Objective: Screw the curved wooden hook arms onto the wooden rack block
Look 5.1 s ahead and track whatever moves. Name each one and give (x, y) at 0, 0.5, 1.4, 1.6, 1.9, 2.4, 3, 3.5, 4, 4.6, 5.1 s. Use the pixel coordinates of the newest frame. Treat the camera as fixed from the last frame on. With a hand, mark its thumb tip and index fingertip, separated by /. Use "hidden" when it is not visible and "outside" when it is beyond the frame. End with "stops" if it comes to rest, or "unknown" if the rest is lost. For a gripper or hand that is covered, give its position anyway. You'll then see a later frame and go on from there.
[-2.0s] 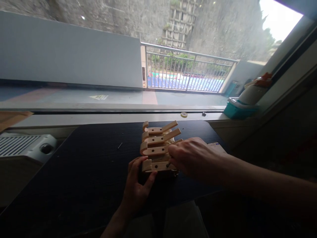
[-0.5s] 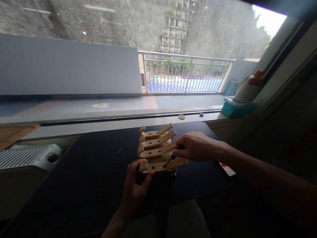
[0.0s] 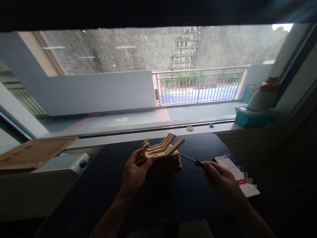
black-handled screwdriver: (196, 163) (197, 166) (187, 178) (185, 175) (184, 164) (179, 159) (176, 156) (179, 154) (177, 153) (185, 158) (187, 163)
curved wooden hook arm: (162, 154) (160, 145) (168, 180) (168, 177) (166, 171) (154, 143) (161, 144) (158, 142) (154, 141) (154, 136) (156, 141)
left hand: (154, 158)/(146, 150) (154, 148)/(149, 145) (158, 189)/(155, 181) (158, 185)/(155, 176) (157, 177)/(151, 167) (148, 143)/(143, 137) (150, 143)/(147, 138) (150, 139)/(150, 139) (146, 138)/(146, 138) (147, 133)/(147, 134) (146, 137)/(146, 137)
right hand: (204, 163)/(199, 168) (206, 166)/(200, 170) (194, 173)/(191, 165) (191, 171)/(189, 161) (190, 162)/(188, 155) (184, 159)/(183, 155) (179, 159)/(179, 155) (182, 159)/(183, 153) (181, 158)/(180, 152) (190, 164)/(188, 158) (193, 168)/(189, 162)

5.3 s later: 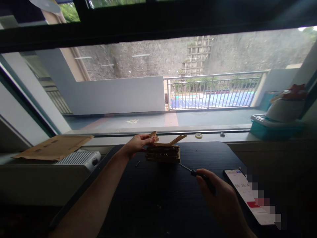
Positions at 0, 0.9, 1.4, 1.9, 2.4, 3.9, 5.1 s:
black-handled screwdriver: (194, 173) (189, 177) (181, 182) (175, 181) (177, 180) (169, 169) hidden
wooden rack block with hooks: (163, 153) (163, 153) (163, 153) (163, 153) (163, 153) (161, 174) (174, 175)
curved wooden hook arm: (164, 144) (165, 150) (167, 185) (166, 185) (167, 186) (151, 164) (184, 167)
left hand: (157, 139)/(156, 139) (157, 146)/(157, 145) (155, 187)/(156, 177) (155, 192)/(154, 178) (156, 191)/(155, 178) (151, 164)/(154, 162) (164, 165)/(170, 156)
right hand: (200, 180)/(196, 172) (194, 183)/(192, 177) (186, 182)/(184, 183) (176, 182)/(174, 185) (177, 179)/(181, 184) (169, 171)/(170, 170) unknown

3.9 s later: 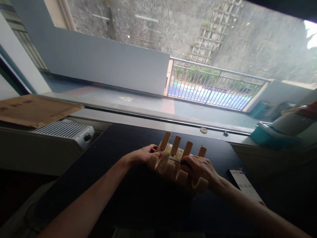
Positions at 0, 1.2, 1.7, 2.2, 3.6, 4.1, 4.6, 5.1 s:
black-handled screwdriver: (182, 162) hidden (230, 159) hidden (230, 159) stops
wooden rack block with hooks: (177, 168) (208, 173) (212, 168) (214, 162) (214, 174) (213, 170) (213, 171) (211, 169)
curved wooden hook arm: (161, 153) (215, 168) (220, 159) (222, 151) (219, 165) (219, 159) stops
left hand: (165, 154)/(162, 151) (191, 162)/(191, 150) (197, 160)/(198, 152) (202, 153)/(200, 147) (211, 163)/(200, 149) (197, 150)/(202, 145) (191, 154)/(196, 149) (190, 152)/(197, 148)

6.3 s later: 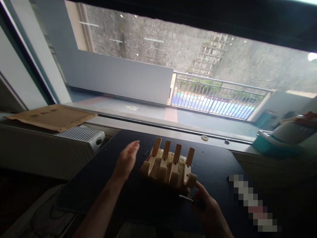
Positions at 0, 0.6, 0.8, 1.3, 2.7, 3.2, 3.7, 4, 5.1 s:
black-handled screwdriver: (194, 202) (208, 179) (204, 183) (185, 173) hidden (180, 167) stops
wooden rack block with hooks: (168, 171) (169, 170) (164, 166) (170, 157) stops
curved wooden hook arm: (188, 170) (178, 177) (164, 181) (170, 174) (172, 171) stops
left hand: (140, 146)/(140, 143) (159, 171)/(166, 162) (146, 172)/(151, 159) (159, 179)/(159, 168) (166, 174)/(163, 166) stops
right hand: (192, 200)/(191, 182) (209, 182)/(203, 176) (207, 189)/(201, 178) (190, 177)/(187, 181) unknown

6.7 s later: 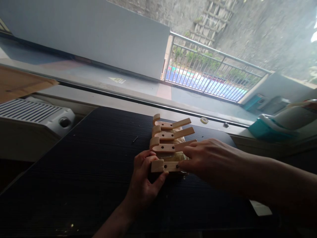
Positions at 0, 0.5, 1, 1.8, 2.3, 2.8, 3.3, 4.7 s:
black-handled screwdriver: (184, 165) (184, 163) (182, 166) (195, 151) (203, 140) (216, 151) (205, 145) hidden
curved wooden hook arm: (170, 166) (171, 167) (171, 167) (170, 167) (173, 162) (180, 131) (180, 131) (170, 166)
left hand: (163, 171)/(159, 161) (163, 171)/(159, 163) (163, 171)/(159, 161) (163, 171)/(159, 162) (166, 166)/(161, 157) (178, 131)/(168, 129) (180, 128)/(170, 128) (158, 169)/(158, 159)

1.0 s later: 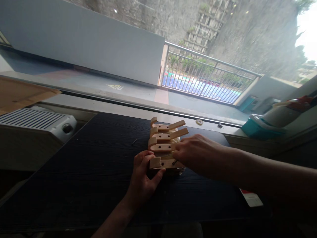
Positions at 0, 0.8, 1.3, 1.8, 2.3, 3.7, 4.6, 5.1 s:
black-handled screwdriver: (176, 161) (186, 147) (193, 137) (204, 146) (196, 142) hidden hidden (180, 164)
curved wooden hook arm: (167, 164) (166, 164) (169, 159) (173, 131) (174, 131) (166, 164) stops
left hand: (160, 169)/(156, 159) (160, 169)/(157, 160) (163, 163)/(158, 155) (172, 130)/(163, 130) (173, 128)/(166, 129) (155, 167)/(156, 157) stops
right hand: (184, 160)/(184, 167) (183, 160)/(183, 167) (193, 145)/(193, 146) (207, 149)/(198, 142) (202, 147)/(194, 148) unknown

